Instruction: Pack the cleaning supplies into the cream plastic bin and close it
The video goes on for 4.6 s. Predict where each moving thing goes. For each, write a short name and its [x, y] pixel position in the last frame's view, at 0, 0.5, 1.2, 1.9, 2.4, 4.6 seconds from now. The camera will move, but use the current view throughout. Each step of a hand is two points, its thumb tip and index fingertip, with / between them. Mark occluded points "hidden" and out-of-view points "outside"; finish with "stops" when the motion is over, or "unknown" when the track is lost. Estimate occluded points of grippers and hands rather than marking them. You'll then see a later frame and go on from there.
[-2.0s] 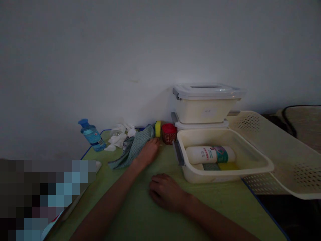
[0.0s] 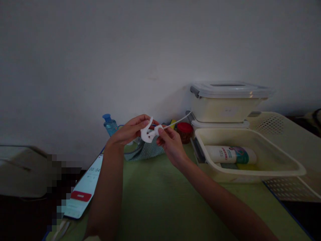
white spray trigger head with tube: [150, 133] [145, 140] [143, 140] [140, 142] [141, 140] [168, 142]
left hand: [151, 120]/[155, 123] [139, 139]/[153, 132] [142, 142]/[146, 131] [138, 142]/[140, 133] [141, 138]/[142, 129] [163, 154]/[163, 129]
right hand: [157, 127]/[157, 128] [150, 145]/[151, 131] [173, 137]/[169, 130] [196, 138]/[194, 143] [203, 139]/[201, 138] [244, 170]/[240, 166]

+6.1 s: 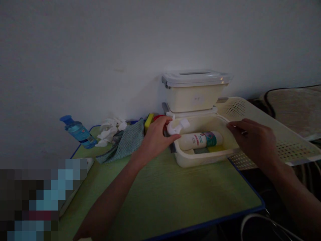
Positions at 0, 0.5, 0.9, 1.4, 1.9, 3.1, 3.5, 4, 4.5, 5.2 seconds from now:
white spray trigger head with tube: [178, 126] [187, 129] [185, 132] [182, 130] stops
left hand: [177, 134]/[174, 121] [188, 136]/[182, 134] [183, 134]/[179, 137] [177, 131]/[180, 129] [178, 128]/[178, 128] [179, 129]/[177, 119] stops
right hand: [229, 125]/[227, 126] [219, 127]/[216, 131] [221, 131]/[217, 133] [222, 130]/[217, 130] unknown

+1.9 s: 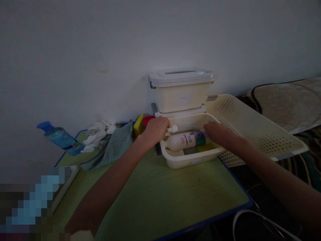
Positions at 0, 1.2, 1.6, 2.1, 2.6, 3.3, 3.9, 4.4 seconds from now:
left hand: [166, 128]/[166, 128] [167, 129]/[165, 120] stops

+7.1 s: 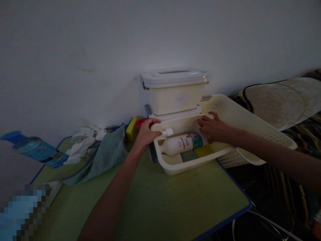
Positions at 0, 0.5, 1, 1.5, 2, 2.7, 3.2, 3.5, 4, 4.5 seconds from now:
left hand: [162, 132]/[160, 123] [162, 133]/[160, 123] [162, 133]/[160, 123] [162, 133]/[160, 123] [162, 133]/[160, 123] [162, 133]/[160, 123] [162, 133]/[160, 123] [163, 132]/[160, 123] [163, 130]/[160, 123] [156, 125]/[150, 116]
right hand: [209, 139]/[204, 132] [208, 139]/[203, 132] [211, 138]/[203, 132] [211, 138]/[203, 132] [210, 138]/[204, 133] [209, 138]/[206, 133] [208, 137]/[205, 132] [205, 139]/[203, 132] [198, 127]/[202, 130] [200, 122]/[205, 126]

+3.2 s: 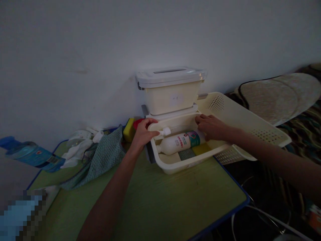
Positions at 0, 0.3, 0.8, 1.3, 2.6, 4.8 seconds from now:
gray-green cleaning cloth: [104, 156] [104, 156] [104, 156] [104, 156] [97, 164] hidden
pink cleaning cloth: hidden hidden hidden hidden [90, 126] [86, 211]
left hand: [159, 133]/[157, 123] [160, 131]/[157, 123] [160, 130]/[157, 123] [153, 125]/[146, 116] [48, 131]/[56, 134] unknown
right hand: [206, 135]/[202, 130] [202, 137]/[200, 130] [195, 126]/[199, 128] [197, 120]/[201, 124] [131, 196]/[136, 196] [103, 191]/[108, 176]

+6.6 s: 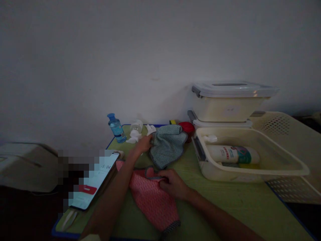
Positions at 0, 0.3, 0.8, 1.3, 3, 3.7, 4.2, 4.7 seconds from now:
gray-green cleaning cloth: [168, 144] [170, 140] [164, 128] [163, 130] [158, 131] stops
pink cleaning cloth: [153, 198] [156, 182] [154, 157] [153, 160] [144, 153] stops
clear soap pump bottle: [136, 129] [136, 129] [137, 126] [139, 125] [168, 142] [165, 143] [166, 145] [167, 146]
left hand: [151, 146]/[154, 140] [151, 149]/[153, 145] [144, 132]/[145, 126] [142, 130]/[137, 121] [158, 141]/[167, 141] [164, 144]/[168, 144] [156, 143]/[164, 142] [158, 144]/[164, 142]
right hand: [162, 183]/[162, 185] [165, 161]/[161, 152] [163, 141]/[159, 130] [162, 152]/[157, 139] [164, 149]/[173, 134] [174, 137]/[168, 136] [175, 139]/[164, 140] [174, 138]/[163, 141]

